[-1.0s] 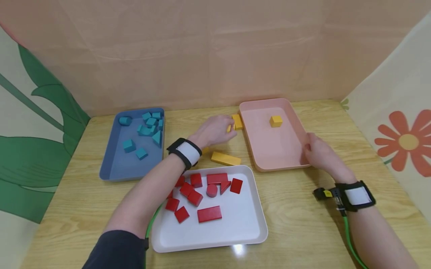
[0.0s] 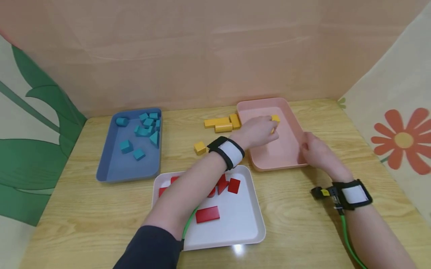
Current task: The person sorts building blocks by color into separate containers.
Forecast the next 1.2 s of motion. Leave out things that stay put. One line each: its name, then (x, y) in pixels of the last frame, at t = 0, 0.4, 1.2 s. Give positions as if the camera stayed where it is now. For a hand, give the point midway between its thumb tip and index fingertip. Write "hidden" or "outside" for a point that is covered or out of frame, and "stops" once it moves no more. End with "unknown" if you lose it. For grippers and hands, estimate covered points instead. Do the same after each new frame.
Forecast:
yellow cube: (273, 131) (292, 134) (292, 134)
left hand: (286, 133) (299, 136) unknown

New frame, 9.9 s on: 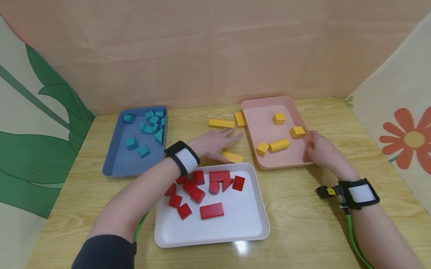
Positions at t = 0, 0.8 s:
long yellow block: (230, 156) (231, 135)
left hand: (248, 150) (245, 136)

